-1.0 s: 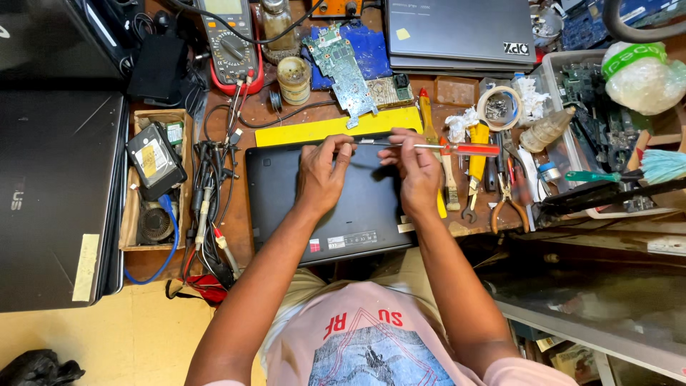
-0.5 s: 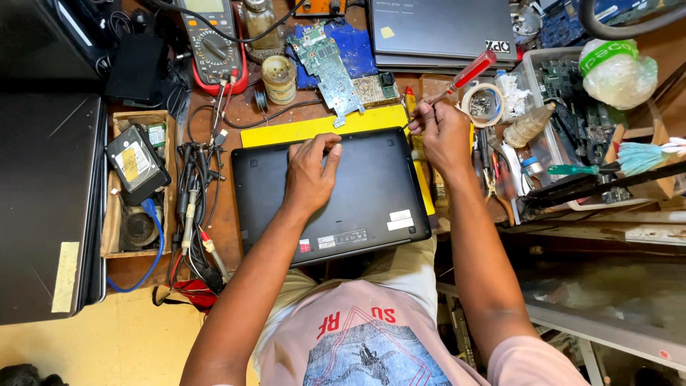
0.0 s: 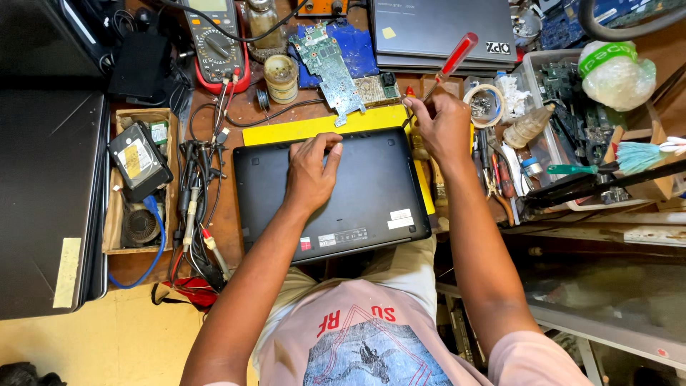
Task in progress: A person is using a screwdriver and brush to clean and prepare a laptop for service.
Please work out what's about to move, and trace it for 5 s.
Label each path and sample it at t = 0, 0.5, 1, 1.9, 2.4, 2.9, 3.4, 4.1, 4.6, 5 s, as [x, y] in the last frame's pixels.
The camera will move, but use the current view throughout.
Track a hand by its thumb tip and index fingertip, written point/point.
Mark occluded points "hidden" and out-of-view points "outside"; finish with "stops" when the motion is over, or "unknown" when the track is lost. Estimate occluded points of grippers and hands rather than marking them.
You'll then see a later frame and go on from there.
red-handled screwdriver: [441, 79] [432, 91] [437, 105] [396, 115] [452, 87] [441, 85] [436, 85] [435, 75] [439, 85] [441, 85]
left hand: [341, 146]/[340, 141] [340, 147]/[340, 142] [354, 155]/[345, 146] [351, 160]/[349, 159] [350, 154]/[347, 142] [349, 151]/[345, 144] stops
right hand: [409, 103]/[422, 115] [408, 110]/[409, 117] [400, 113]/[391, 120] [360, 137]/[367, 150] [420, 103]/[415, 114] [406, 105]/[412, 116] [403, 107]/[408, 115] [413, 94]/[418, 103] [424, 93]/[491, 46] [439, 67]/[471, 54]

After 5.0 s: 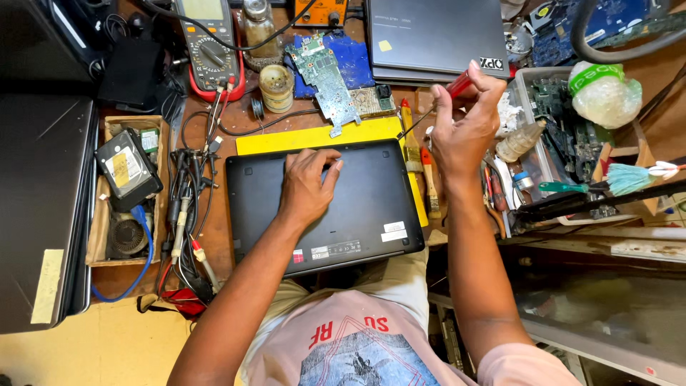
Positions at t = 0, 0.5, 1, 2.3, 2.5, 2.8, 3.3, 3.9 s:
left hand: [340, 165]/[340, 159] [339, 166]/[340, 159] [415, 130]/[425, 100] [413, 125]/[434, 122] [413, 121]/[420, 126] [417, 121]/[428, 126] [406, 134]/[428, 131] [416, 128]/[433, 129]
right hand: [437, 85]/[469, 74] [434, 75]/[463, 67] [440, 82]/[448, 81] [433, 82]/[465, 81] [446, 87]/[465, 91] [446, 90]/[464, 89] [438, 89]/[472, 89] [444, 106]/[503, 74]

